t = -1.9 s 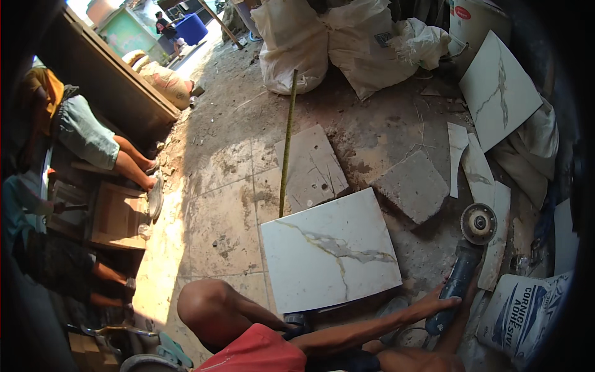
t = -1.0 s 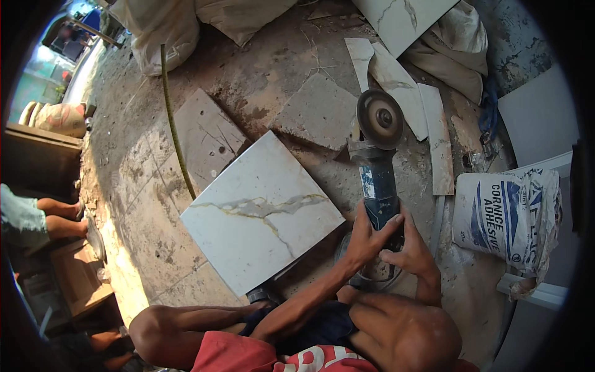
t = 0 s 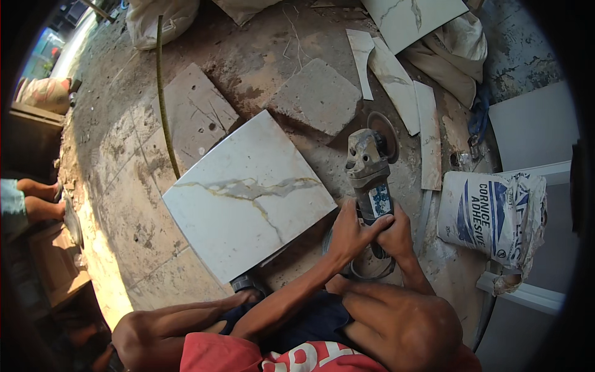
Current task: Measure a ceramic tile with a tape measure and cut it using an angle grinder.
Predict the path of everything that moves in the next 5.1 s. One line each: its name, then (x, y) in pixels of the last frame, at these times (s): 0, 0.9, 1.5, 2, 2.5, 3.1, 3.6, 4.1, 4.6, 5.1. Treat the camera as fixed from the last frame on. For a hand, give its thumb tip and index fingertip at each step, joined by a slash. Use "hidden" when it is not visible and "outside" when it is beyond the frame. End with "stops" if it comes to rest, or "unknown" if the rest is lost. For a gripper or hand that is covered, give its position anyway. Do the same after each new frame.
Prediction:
blue angle grinder: (374, 188) (313, 156) (257, 141) (248, 142) stops
left hand: (390, 221)/(366, 205) (182, 174)/(183, 186) (199, 188)/(184, 169) (235, 209)/(223, 153) (237, 210)/(231, 152) (236, 209)/(237, 154) stops
right hand: (369, 223)/(382, 204) (313, 198)/(332, 180) (266, 178)/(284, 158) (255, 176)/(272, 154) stops

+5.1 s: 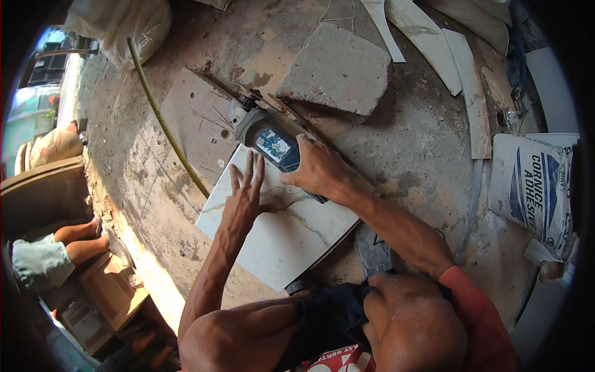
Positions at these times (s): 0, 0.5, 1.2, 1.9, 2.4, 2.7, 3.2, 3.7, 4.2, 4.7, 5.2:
blue angle grinder: (269, 141) (270, 141) (269, 143) (275, 145) (274, 147) (276, 148) (275, 148) (276, 149) (277, 151) stops
right hand: (284, 176)/(302, 146) (284, 176)/(302, 144) (286, 179)/(304, 145) (289, 182)/(308, 143) (289, 184)/(308, 144) (291, 185)/(310, 144) (291, 185)/(309, 146) (293, 187)/(312, 146) (297, 187)/(314, 148) stops

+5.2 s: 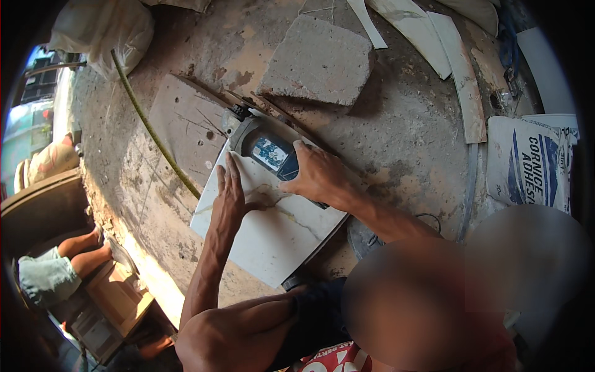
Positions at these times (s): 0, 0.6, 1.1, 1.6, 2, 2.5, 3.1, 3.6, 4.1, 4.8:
blue angle grinder: (265, 151) (267, 152) (269, 153) (271, 154) (273, 155) (274, 156) (276, 156) hidden hidden (284, 161)
right hand: (285, 186)/(301, 147) (286, 187)/(301, 150) (287, 189)/(304, 147) (289, 190)/(305, 151) (290, 191)/(306, 150) (293, 192)/(308, 152) (295, 194)/(311, 150) unknown

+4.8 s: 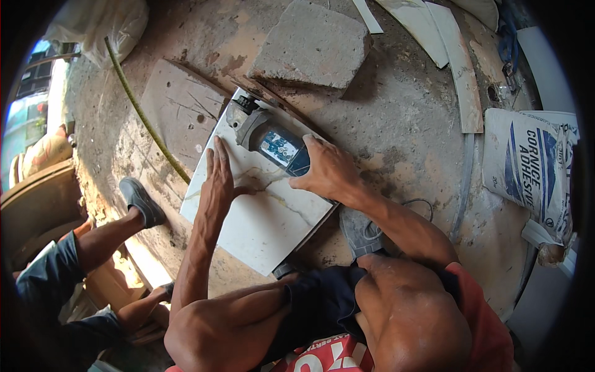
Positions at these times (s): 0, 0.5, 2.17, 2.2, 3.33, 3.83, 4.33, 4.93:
blue angle grinder: (274, 144) (274, 147) (282, 152) (282, 151) (286, 154) (289, 156) (291, 157) (294, 159)
right hand: (294, 183)/(311, 138) (296, 184)/(310, 143) (303, 188)/(318, 144) (303, 188)/(318, 144) (308, 191)/(323, 149) (310, 192)/(323, 153) (311, 194)/(325, 151) (314, 197)/(329, 152)

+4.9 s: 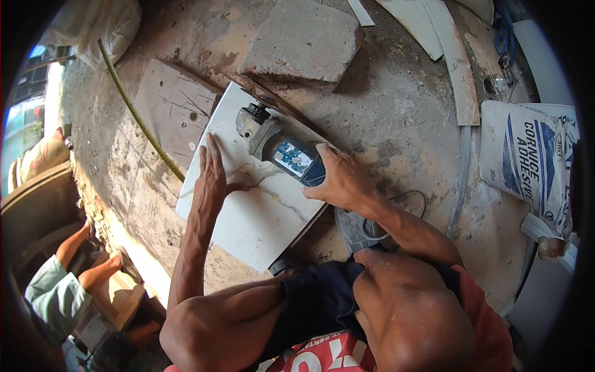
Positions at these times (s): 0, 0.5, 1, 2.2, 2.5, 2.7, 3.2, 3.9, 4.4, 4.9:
blue angle grinder: (287, 154) (290, 156) (293, 158) (298, 161) (299, 162) (300, 163) (302, 165) (305, 165) stops
right hand: (308, 192)/(323, 146) (309, 193)/(324, 151) (311, 196)/(328, 151) (317, 197)/(331, 156) (318, 197)/(332, 158) (319, 198)/(332, 160) (321, 200)/(334, 157) (323, 202)/(338, 159) stops

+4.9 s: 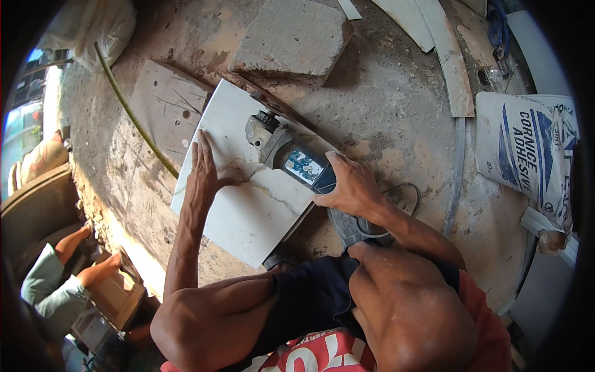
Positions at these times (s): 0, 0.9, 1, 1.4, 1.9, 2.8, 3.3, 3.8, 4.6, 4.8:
blue angle grinder: (298, 162) (302, 164) (301, 164) (304, 166) (307, 167) (308, 168) (306, 173) (310, 172) (314, 173) (316, 173)
right hand: (317, 197)/(331, 155) (324, 195)/(335, 161) (321, 197)/(334, 158) (322, 200)/(337, 157) (328, 198)/(340, 162) (328, 202)/(341, 163) (326, 203)/(338, 169) (329, 205)/(341, 166) (333, 207)/(346, 164) (333, 206)/(346, 164)

